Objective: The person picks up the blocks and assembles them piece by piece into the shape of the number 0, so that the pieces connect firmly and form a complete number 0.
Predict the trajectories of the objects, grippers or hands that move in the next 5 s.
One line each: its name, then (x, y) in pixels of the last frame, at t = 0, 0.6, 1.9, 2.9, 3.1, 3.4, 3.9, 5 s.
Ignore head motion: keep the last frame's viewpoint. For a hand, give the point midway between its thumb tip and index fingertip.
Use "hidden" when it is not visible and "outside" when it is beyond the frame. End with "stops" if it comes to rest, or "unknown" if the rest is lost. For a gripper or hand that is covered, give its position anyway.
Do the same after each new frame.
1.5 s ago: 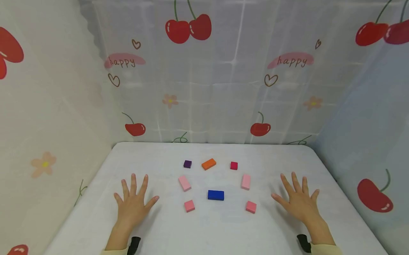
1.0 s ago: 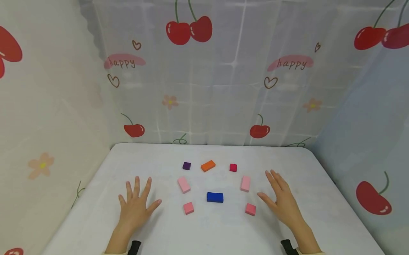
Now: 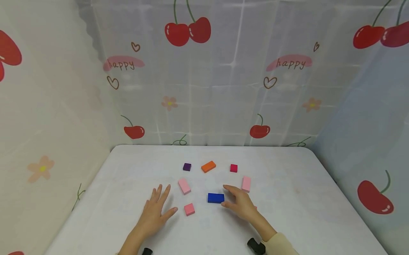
blue rectangular block: (216, 198) (216, 198) (216, 196) (212, 209) (211, 214) (210, 218) stops
right hand: (224, 195) (224, 197) (224, 196) (220, 208) (220, 213) (219, 218) (218, 220) (244, 200)

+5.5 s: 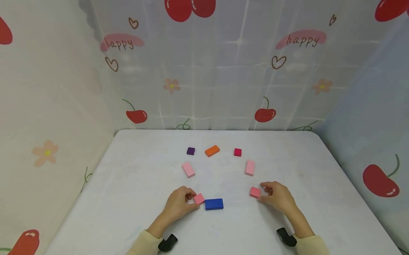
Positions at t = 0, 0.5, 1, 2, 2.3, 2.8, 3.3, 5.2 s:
pink square block: (255, 193) (254, 192) (248, 193) (230, 196) stops
light pink rectangular block: (250, 168) (250, 168) (250, 168) (250, 168) (250, 168) (250, 168) (250, 168) (235, 173)
right hand: (261, 192) (260, 195) (253, 196) (235, 199) (233, 200) (232, 200) (238, 192) (238, 174)

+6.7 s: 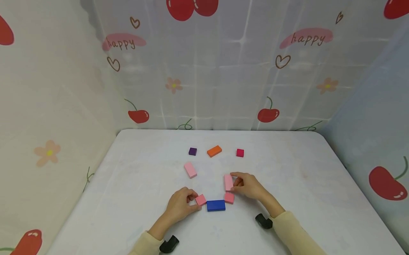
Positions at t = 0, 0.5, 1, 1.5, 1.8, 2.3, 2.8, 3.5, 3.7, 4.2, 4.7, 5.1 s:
light pink rectangular block: (190, 170) (190, 170) (190, 170) (190, 170) (190, 170) (190, 170) (190, 170) (190, 170) (191, 170) (192, 171) (194, 177) (197, 182)
right hand: (233, 182) (232, 183) (234, 183) (232, 192) stops

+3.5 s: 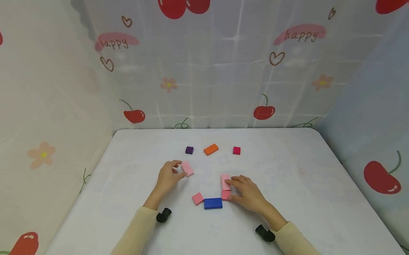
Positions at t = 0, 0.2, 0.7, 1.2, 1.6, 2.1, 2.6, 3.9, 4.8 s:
light pink rectangular block: (187, 169) (188, 169) (189, 170) (191, 176) (194, 181) stops
left hand: (186, 169) (187, 167) (188, 169) (191, 174) (195, 179) (196, 182) (196, 183) (197, 192) (197, 191)

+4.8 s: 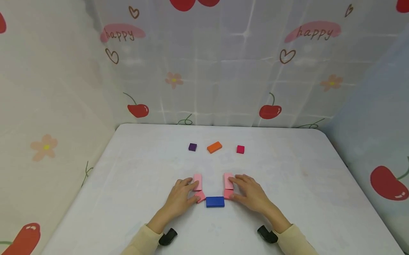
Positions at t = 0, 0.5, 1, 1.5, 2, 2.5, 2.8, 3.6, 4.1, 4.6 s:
red square block: (240, 149) (240, 149) (240, 149) (241, 150) (240, 151) (236, 156) (232, 160) (226, 166) stops
right hand: (232, 187) (246, 153) (246, 144) (245, 148) (245, 150) (240, 154) (237, 158) (230, 164) stops

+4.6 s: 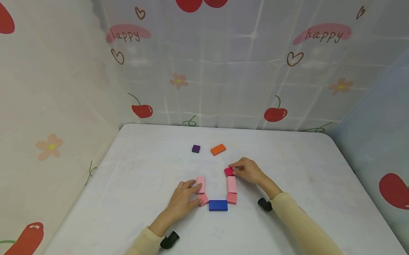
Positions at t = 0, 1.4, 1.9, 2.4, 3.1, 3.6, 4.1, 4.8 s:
purple square block: (196, 149) (196, 149) (196, 149) (196, 149) (196, 149) (197, 149) (199, 153) (203, 165)
left hand: (203, 192) (203, 192) (203, 192) (203, 192) (195, 143) (198, 146) (200, 152) (204, 163)
right hand: (233, 169) (232, 190) stops

